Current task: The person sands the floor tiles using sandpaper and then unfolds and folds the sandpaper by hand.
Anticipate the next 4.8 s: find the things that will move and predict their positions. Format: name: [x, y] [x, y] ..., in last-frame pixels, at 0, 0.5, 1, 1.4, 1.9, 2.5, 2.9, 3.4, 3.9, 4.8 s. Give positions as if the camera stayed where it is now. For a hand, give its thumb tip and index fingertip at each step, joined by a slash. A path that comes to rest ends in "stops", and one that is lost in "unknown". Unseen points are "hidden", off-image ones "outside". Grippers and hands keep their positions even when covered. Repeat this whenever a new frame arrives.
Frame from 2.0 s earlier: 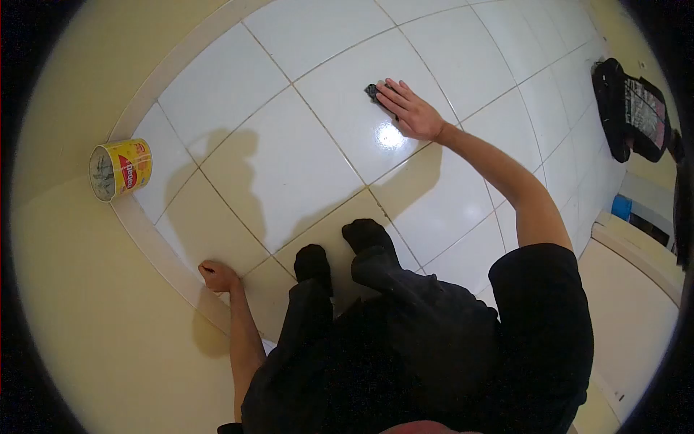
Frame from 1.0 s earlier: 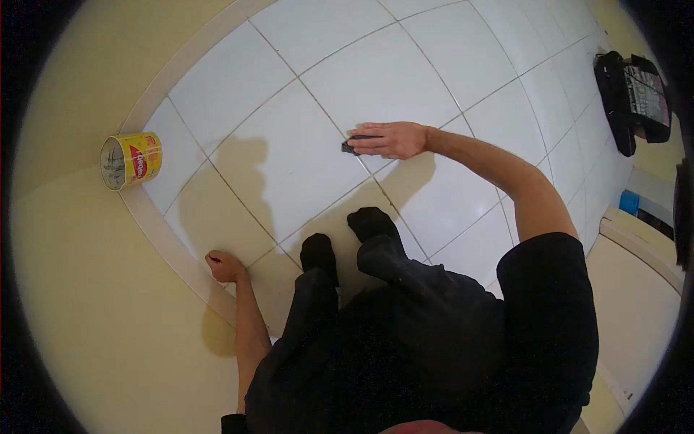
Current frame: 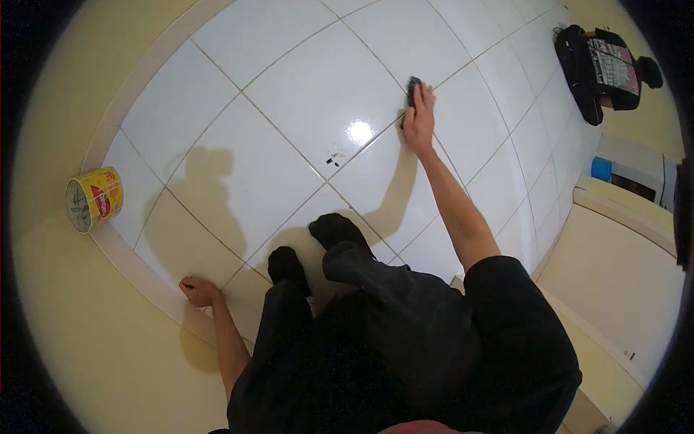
dark gray sandpaper sheet: [413, 93] [305, 114] [434, 150] [478, 216] [506, 141] [472, 80] [379, 106] [433, 147] [486, 235] [344, 130]
right hand: [412, 109]/[418, 86] [322, 138]/[310, 116] [438, 165]/[444, 143] [471, 215]/[485, 215] [497, 141]/[510, 139] [470, 95]/[474, 77] [385, 134]/[381, 112] [436, 161]/[440, 139] [478, 239]/[491, 234] [347, 156]/[340, 135]

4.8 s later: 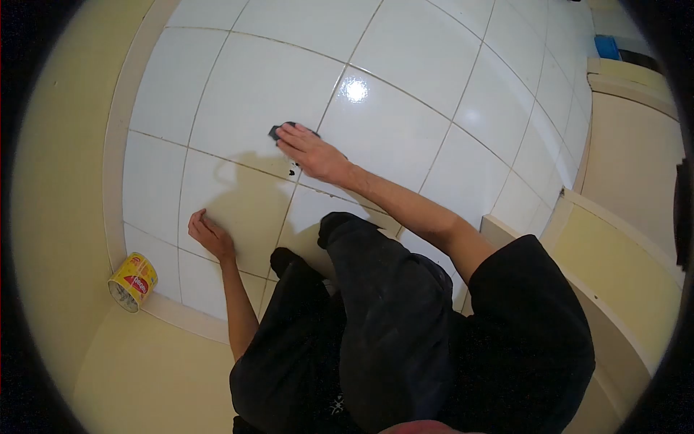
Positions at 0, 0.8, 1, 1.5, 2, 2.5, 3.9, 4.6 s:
dark gray sandpaper sheet: [282, 132] [476, 193] [462, 199] [394, 164] [312, 137] [334, 125] [487, 103] [480, 131]
left hand: [206, 219]/[203, 210] [206, 218]/[203, 210] [205, 218]/[203, 210] [205, 219]/[203, 210] [205, 220]/[203, 211] [205, 222]/[204, 213] [219, 182]/[216, 172] [390, 5]/[394, 2]
right hand: [299, 154]/[280, 140] [473, 210]/[479, 186] [454, 221]/[463, 196] [391, 195]/[392, 167] [308, 169]/[300, 137] [339, 130]/[334, 99] [520, 110]/[516, 93] [498, 132]/[504, 127]

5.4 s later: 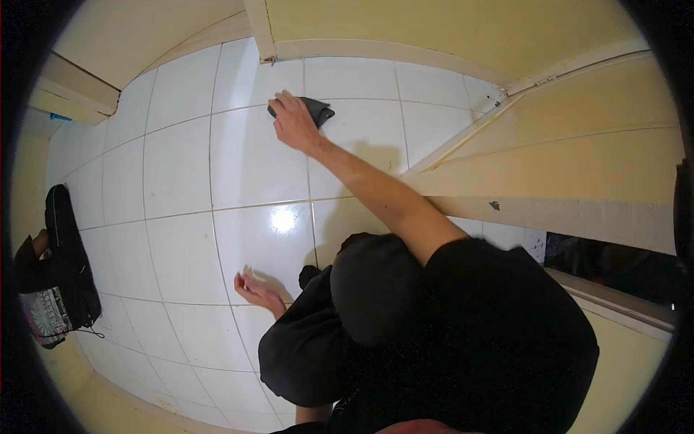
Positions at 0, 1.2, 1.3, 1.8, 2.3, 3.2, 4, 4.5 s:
cream paneled door: [569, 174] [586, 118] [588, 116] [600, 126] [594, 144] [596, 182] [587, 182] [595, 199]
left hand: [245, 280]/[239, 274] [354, 221]/[348, 207] [370, 220]/[361, 198] [384, 213]/[376, 195] [390, 228]/[390, 212] [328, 199]/[330, 194] [301, 145]/[304, 127] [304, 133]/[303, 112]
right hand: [279, 119]/[271, 103] [383, 217]/[392, 212] [383, 216]/[392, 209] [380, 219]/[392, 215] [397, 239]/[405, 233] [449, 287]/[439, 280] [483, 294]/[482, 288] [500, 281]/[497, 275]

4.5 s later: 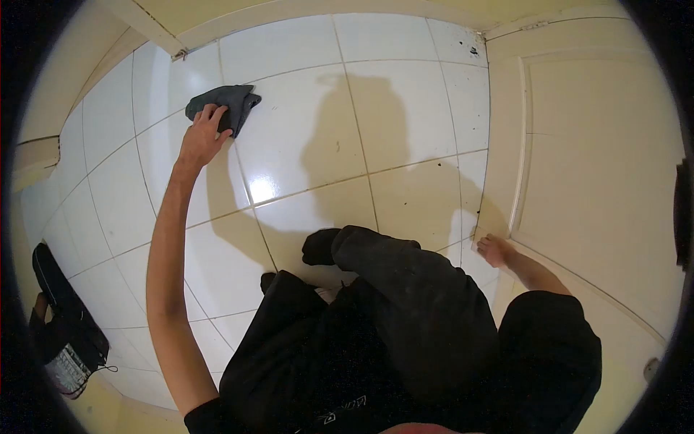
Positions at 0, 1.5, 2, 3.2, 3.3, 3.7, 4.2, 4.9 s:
dark gray sandpaper sheet: [224, 107] [224, 108] [224, 104] [282, 116] [286, 115] [314, 108] [334, 109] [300, 160]
left hand: [228, 132]/[223, 107] [227, 139]/[223, 112] [231, 131]/[227, 113] [253, 96]/[258, 96] [258, 98]/[265, 97] [281, 124]/[273, 107] [288, 135]/[296, 114] [281, 132]/[278, 141]
right hand: [487, 258]/[484, 251] [554, 251]/[544, 241] [553, 249]/[545, 240] [303, 102]/[304, 85] [305, 98]/[304, 90] [327, 74]/[320, 80] [350, 47]/[350, 49] [325, 134]/[306, 134]

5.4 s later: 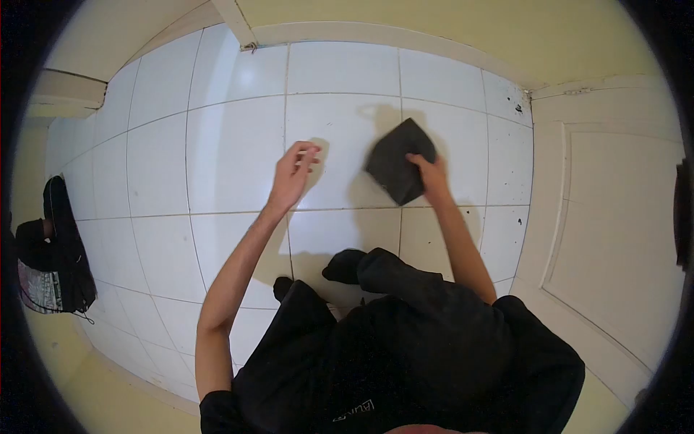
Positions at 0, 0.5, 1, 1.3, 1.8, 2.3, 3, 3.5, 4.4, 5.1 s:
dark gray sandpaper sheet: [400, 162] [444, 155] [352, 68] [268, 76] [282, 161] [404, 235] [345, 215] [305, 93] [472, 203] [390, 125]
left hand: [310, 149]/[316, 150] [240, 173]/[243, 166] [238, 174]/[236, 164] [238, 172]/[234, 161] [237, 172]/[233, 161] [238, 174]/[235, 162] [239, 172]/[238, 162] [241, 171]/[240, 156] stops
right hand: [411, 156]/[411, 147] [445, 159]/[453, 138] [354, 74]/[353, 52] [283, 82]/[262, 67] [309, 161]/[275, 163] [413, 244]/[389, 247] [354, 221]/[334, 208] [308, 102]/[295, 87] [468, 216]/[479, 192] [386, 142]/[374, 120]

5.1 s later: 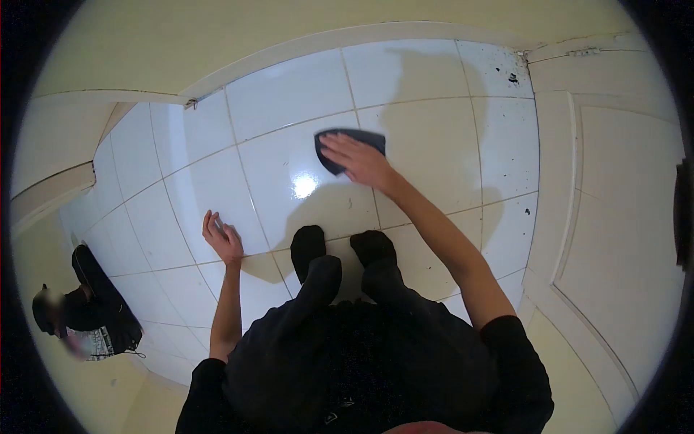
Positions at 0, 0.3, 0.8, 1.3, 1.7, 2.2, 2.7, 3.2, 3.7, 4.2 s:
dark gray sandpaper sheet: [346, 149] [370, 83] [467, 120] [472, 252] [483, 223] [376, 157] [462, 193] [480, 277] [361, 174] [411, 206]
right hand: [347, 167]/[325, 151] [353, 96]/[350, 71] [459, 116]/[479, 103] [468, 255]/[489, 243] [489, 226]/[506, 208] [362, 171]/[358, 144] [454, 194]/[472, 174] [482, 281]/[497, 272] [358, 193]/[347, 164] [406, 221]/[399, 196]

